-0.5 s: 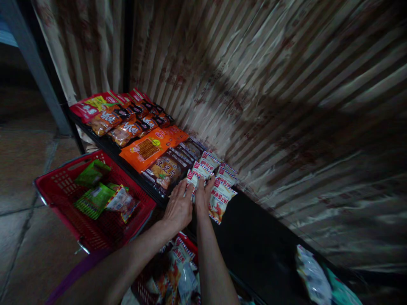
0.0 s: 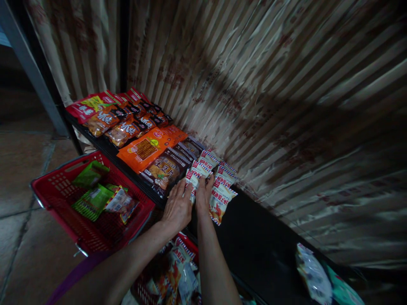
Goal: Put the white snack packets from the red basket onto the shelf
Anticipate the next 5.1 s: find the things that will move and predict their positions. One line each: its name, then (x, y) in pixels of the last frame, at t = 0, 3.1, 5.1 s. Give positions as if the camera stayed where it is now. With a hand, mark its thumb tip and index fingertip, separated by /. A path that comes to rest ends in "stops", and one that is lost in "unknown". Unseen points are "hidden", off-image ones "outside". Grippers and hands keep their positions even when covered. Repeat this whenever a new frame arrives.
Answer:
left hand: (207, 204)/(210, 188) (227, 219)/(234, 206) (186, 288)/(193, 264)
right hand: (224, 179)/(231, 176) (260, 179)/(251, 176) unknown

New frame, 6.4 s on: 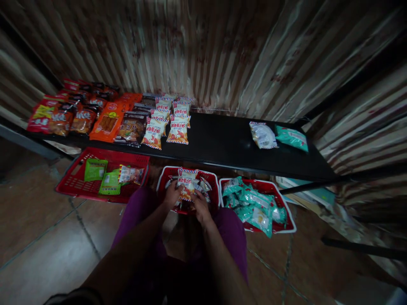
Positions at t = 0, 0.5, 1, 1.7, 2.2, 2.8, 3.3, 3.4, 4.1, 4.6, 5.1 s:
white snack packet with striped edges: (186, 184) (188, 209) (171, 236) (182, 227) (171, 213) (170, 206) (180, 196) (181, 198) (181, 201) stops
left hand: (202, 189)/(201, 185) (206, 214)/(206, 199) (196, 224)/(198, 215) (209, 242)/(210, 221) (199, 219)/(199, 208) (200, 212)/(201, 202) (205, 228)/(201, 193) (206, 230)/(202, 196) (204, 227)/(202, 205) (204, 218)/(202, 206) (198, 214)/(201, 199)
right hand: (210, 195)/(210, 193) (227, 202)/(226, 198) (220, 220)/(218, 212) (233, 212)/(229, 207) (226, 230)/(219, 214) (218, 237)/(217, 215) (228, 230)/(227, 209) (227, 231)/(226, 210) (225, 232)/(223, 212) (224, 231)/(224, 215) (219, 228)/(222, 208)

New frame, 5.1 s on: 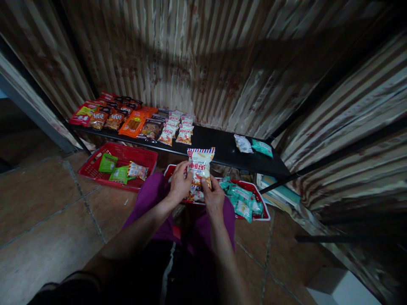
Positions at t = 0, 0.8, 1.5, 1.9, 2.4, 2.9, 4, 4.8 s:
white snack packet with striped edges: (200, 169) (186, 168) (188, 171) (189, 176) (191, 178) (192, 180) (200, 178) (200, 178)
left hand: (210, 175)/(212, 167) (211, 172)/(207, 167) (207, 167)/(208, 164) (205, 161)/(207, 165) (206, 162)/(209, 167) (209, 165)/(210, 169) (217, 184)/(218, 179) (220, 184)/(218, 183)
right hand: (223, 182)/(224, 176) (205, 194)/(206, 180) (216, 185)/(217, 180) (216, 189)/(218, 183) (218, 192)/(218, 186) (222, 190)/(218, 185) (226, 188)/(224, 183) (228, 189)/(226, 185)

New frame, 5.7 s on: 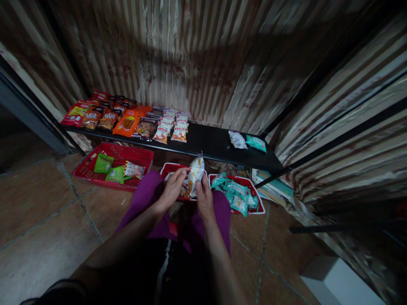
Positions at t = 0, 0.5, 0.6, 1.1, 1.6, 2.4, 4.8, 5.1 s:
white snack packet with striped edges: (196, 175) (198, 176) (198, 178) (190, 162) (189, 140) (188, 142) (181, 133) (181, 133)
left hand: (205, 174)/(210, 173) (204, 180)/(207, 175) (202, 181)/(202, 174) (198, 164)/(197, 159) (197, 143)/(197, 136) (198, 148)/(199, 141) (202, 188)/(203, 184) (202, 186)/(203, 183)
right hand: (217, 184)/(219, 173) (218, 183)/(222, 175) (218, 182)/(220, 175) (208, 162)/(213, 158) unknown

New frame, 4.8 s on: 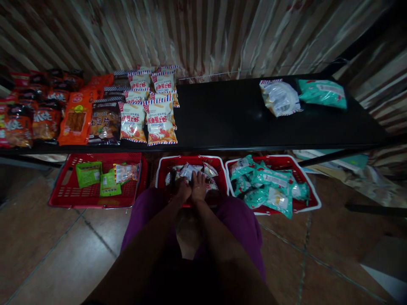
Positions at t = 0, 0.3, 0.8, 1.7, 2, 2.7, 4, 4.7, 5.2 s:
white snack packet with striped edges: (190, 174) (191, 173) (192, 174) (184, 202) (175, 232) (154, 287) (137, 227) (146, 226) (150, 222)
right hand: (214, 188)/(214, 176) (214, 186)/(214, 175) (214, 183)/(216, 173) (224, 201)/(218, 193) (231, 229)/(224, 210) outside/(226, 279) outside/(209, 256) outside/(225, 256) (221, 298)/(230, 245)

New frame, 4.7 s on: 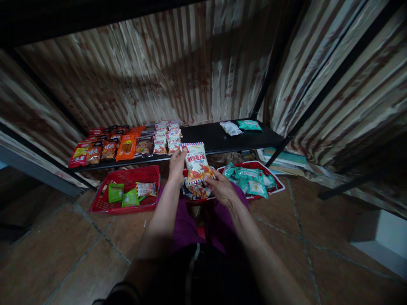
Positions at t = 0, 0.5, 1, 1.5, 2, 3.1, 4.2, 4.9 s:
white snack packet with striped edges: (196, 163) (198, 160) (197, 162) (200, 167) (198, 174) (202, 160) (205, 178) (208, 183)
left hand: (207, 152)/(207, 155) (217, 166)/(216, 164) (216, 170)/(213, 167) (209, 165)/(203, 157) (211, 161)/(210, 156) (221, 168)/(218, 162) (222, 181)/(221, 172) (224, 182)/(226, 176)
right hand: (223, 180)/(223, 173) (223, 178)/(225, 170) (228, 172)/(229, 168) (230, 175)/(231, 170) (227, 178)/(227, 173) (233, 174)/(230, 169) (239, 166)/(239, 164) (241, 168)/(241, 170)

